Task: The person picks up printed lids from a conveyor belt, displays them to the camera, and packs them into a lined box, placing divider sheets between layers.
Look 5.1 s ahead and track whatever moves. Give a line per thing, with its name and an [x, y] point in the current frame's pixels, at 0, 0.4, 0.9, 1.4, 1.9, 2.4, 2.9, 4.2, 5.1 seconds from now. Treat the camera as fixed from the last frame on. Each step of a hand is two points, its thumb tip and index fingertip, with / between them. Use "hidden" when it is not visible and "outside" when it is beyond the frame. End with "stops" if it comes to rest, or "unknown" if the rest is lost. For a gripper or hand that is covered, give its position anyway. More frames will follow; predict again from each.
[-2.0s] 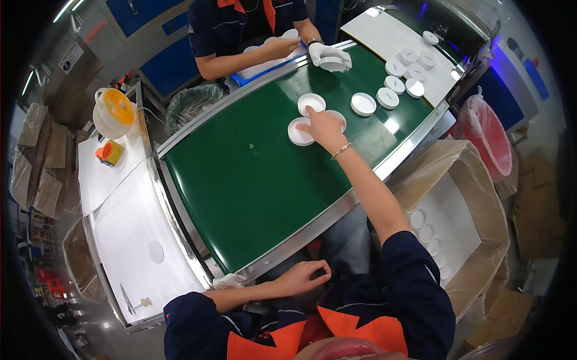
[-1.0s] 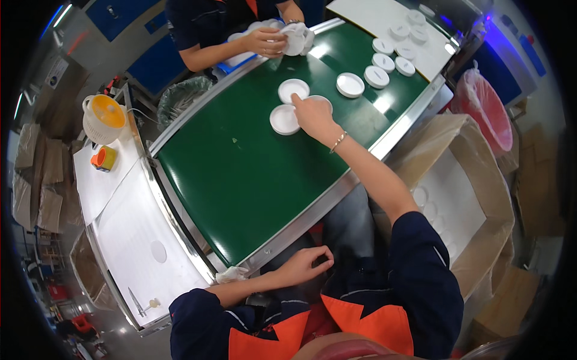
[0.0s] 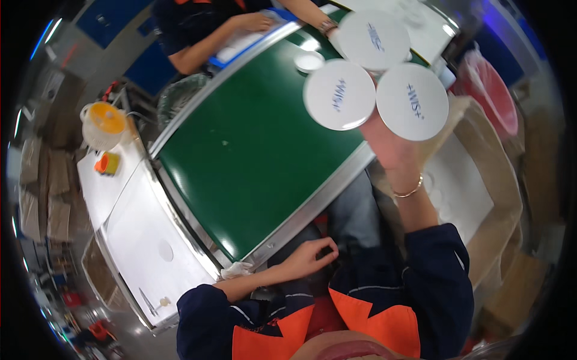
three white printed lids: [375, 79] [400, 105] [475, 152] [432, 161] hidden hidden hidden hidden hidden
three white printed lids: [309, 61] [309, 61] [309, 61] [309, 61] [309, 61] [309, 61] [309, 61] [289, 89] [366, 137]
right hand: [407, 95]/[379, 73] [428, 121]/[405, 89] [471, 156]/[476, 152] [431, 168]/[435, 164] [425, 148]/[427, 142] [445, 129]/[458, 118] [385, 106]/[391, 84] [289, 97]/[289, 76] [399, 148]/[372, 124]

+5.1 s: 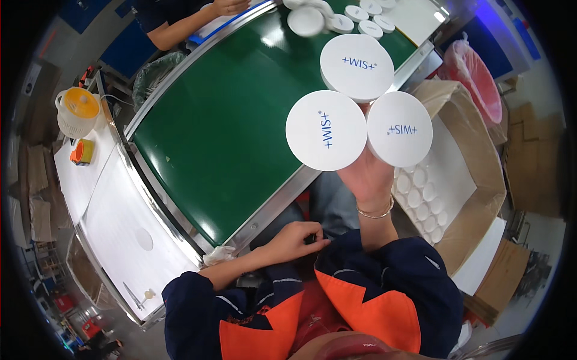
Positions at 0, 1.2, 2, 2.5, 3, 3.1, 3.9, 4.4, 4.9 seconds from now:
three white printed lids: [359, 108] [447, 158] [428, 154] hidden hidden hidden hidden hidden hidden
two white printed lids: hidden [306, 60] [306, 60] [306, 60] [300, 56] [302, 55] [299, 67] [372, 127] [372, 134]
left hand: [326, 243]/[316, 240] [322, 249]/[327, 238] [326, 245]/[334, 237] [313, 241]/[328, 236] [321, 238]/[328, 234] [321, 238]/[328, 234] [321, 236]/[328, 232] [318, 241]/[328, 236] [318, 240]/[327, 235]
right hand: [391, 122]/[363, 96] [451, 165]/[450, 158] [432, 144]/[433, 140] [436, 126]/[442, 116] [300, 74]/[294, 48] [299, 69]/[295, 45] [301, 66]/[297, 56] [401, 129]/[364, 108] [403, 138]/[366, 118]

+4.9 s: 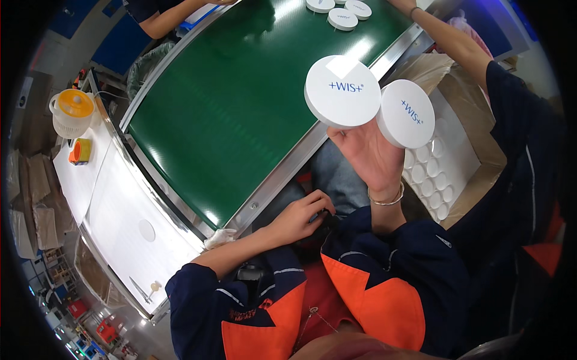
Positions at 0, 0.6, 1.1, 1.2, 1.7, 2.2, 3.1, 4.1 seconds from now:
two white printed lids: [371, 101] [403, 106] [457, 156] [451, 164] hidden hidden hidden hidden
white printed lid: hidden [314, 50] [314, 50] [314, 50] [314, 50] [300, 56] [357, 117] [476, 119]
left hand: [322, 217]/[331, 212] [318, 217]/[326, 213] [322, 211]/[329, 208] [324, 211]/[331, 207] [323, 210]/[333, 204] [318, 211]/[318, 207] [325, 209]/[323, 203] [318, 212]/[322, 205]
right hand: [404, 103]/[363, 83] [412, 111]/[408, 97] [461, 157]/[462, 160] [456, 164]/[458, 167] [455, 139]/[465, 134] [303, 69]/[305, 59] [407, 115]/[379, 90] [472, 124]/[475, 125]

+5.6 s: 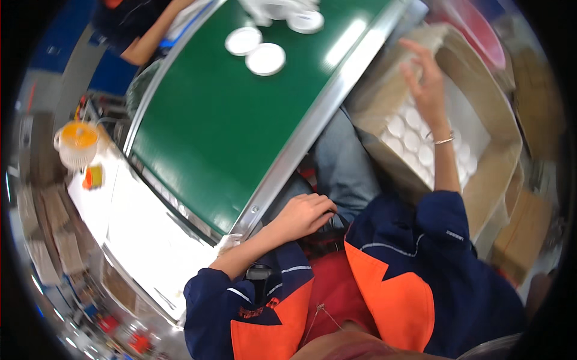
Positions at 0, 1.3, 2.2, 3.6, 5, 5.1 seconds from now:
two white printed lids: [256, 51] [263, 58] [361, 103] [351, 107] [457, 127] [454, 127]
left hand: [331, 217]/[331, 211] [333, 213]/[334, 206] [325, 206]/[323, 199] [316, 216]/[315, 207] stops
right hand: [403, 63]/[404, 43] [257, 58]/[254, 54] [342, 25]/[340, 30] [378, 93]/[331, 80] [461, 127]/[465, 127] [457, 132]/[461, 133]

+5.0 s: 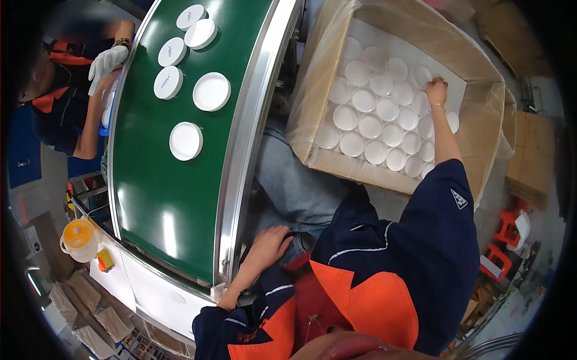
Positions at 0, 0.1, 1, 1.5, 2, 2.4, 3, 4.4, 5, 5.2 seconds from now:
three white printed lids: [199, 116] [199, 116] [200, 125] [202, 126] [199, 134] [195, 140] [178, 175] [165, 203] [189, 198] [263, 137]
left hand: [291, 239]/[287, 233] [291, 238]/[287, 231] [302, 235]/[301, 226] [301, 237]/[303, 226] [300, 238]/[302, 227] [300, 239]/[302, 229] [302, 240]/[303, 229] [305, 239]/[305, 229] [299, 239]/[301, 231] [295, 241]/[298, 232]
right hand: [429, 81]/[433, 79] [425, 88]/[431, 87] [196, 125]/[209, 90] [193, 126]/[209, 91] [193, 126]/[201, 102] [202, 129]/[201, 122] [196, 168]/[181, 164] [196, 174]/[173, 162] [238, 166]/[196, 166] [312, 141]/[279, 107]

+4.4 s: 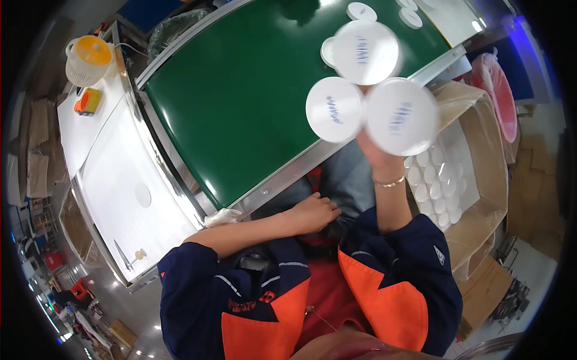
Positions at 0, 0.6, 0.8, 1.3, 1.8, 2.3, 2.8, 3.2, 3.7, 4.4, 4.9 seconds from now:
three white printed lids: [371, 92] [397, 109] [441, 126] [451, 132] [449, 128] [451, 137] hidden hidden hidden hidden hidden
white printed lid: hidden hidden hidden hidden [391, 59] [391, 59] [391, 59] [391, 59] [391, 59] [383, 66] [378, 66]
left hand: [326, 222]/[332, 214] [321, 219]/[329, 213] [318, 218]/[328, 212] [316, 215]/[320, 210] [321, 214]/[325, 208] [321, 217]/[328, 211] [323, 216]/[330, 209] [328, 220]/[331, 212] [340, 205]/[348, 200] [342, 200]/[354, 195] [340, 201]/[352, 196]
right hand: [386, 101]/[366, 75] [411, 126]/[392, 97] [444, 150]/[440, 119] [452, 133]/[455, 131] [454, 134]/[455, 126] [457, 143]/[462, 141] [436, 128]/[444, 124] [454, 114]/[468, 107] [345, 69]/[365, 49] [362, 71]/[375, 61] [368, 72]/[371, 62]

